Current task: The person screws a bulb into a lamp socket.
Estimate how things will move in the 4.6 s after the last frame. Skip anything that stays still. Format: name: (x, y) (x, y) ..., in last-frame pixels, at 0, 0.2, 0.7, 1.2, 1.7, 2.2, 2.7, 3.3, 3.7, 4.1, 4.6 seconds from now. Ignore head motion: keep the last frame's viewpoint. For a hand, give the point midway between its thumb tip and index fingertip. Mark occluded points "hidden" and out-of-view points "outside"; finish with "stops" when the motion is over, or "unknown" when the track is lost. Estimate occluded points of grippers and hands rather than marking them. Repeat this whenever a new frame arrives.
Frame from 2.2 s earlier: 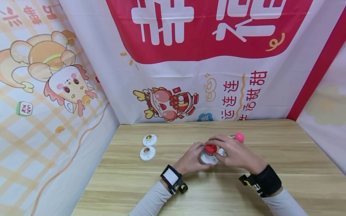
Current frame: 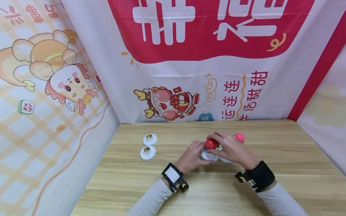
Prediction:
left hand: (210, 153) (211, 153) (207, 150) (206, 150) (206, 153) (207, 155) (206, 155) (190, 148) (178, 146) (166, 145) (153, 146)
right hand: (205, 146) (205, 146) (205, 143) (206, 145) (206, 147) (207, 147) (208, 145) (226, 137) (231, 137) stops

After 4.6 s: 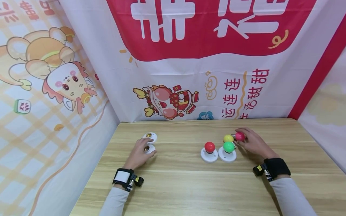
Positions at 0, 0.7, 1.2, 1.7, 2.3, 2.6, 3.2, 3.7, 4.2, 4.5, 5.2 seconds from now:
pink light bulb: (240, 136) (240, 137) (241, 136) (241, 135) (239, 130) (235, 130) (226, 130) (216, 134) (205, 139) (201, 142) (201, 146)
white lamp socket: (149, 149) (148, 151) (149, 151) (153, 150) (165, 149) (172, 149) (185, 148) (189, 148) (193, 150) (197, 153) (198, 155)
left hand: (152, 145) (149, 151) (149, 151) (154, 150) (165, 149) (172, 148) (184, 148) (189, 147) (193, 150) (198, 151) (200, 151)
right hand: (233, 136) (235, 136) (235, 136) (236, 134) (233, 130) (230, 129) (219, 132) (211, 135) (201, 140) (197, 143) (196, 146)

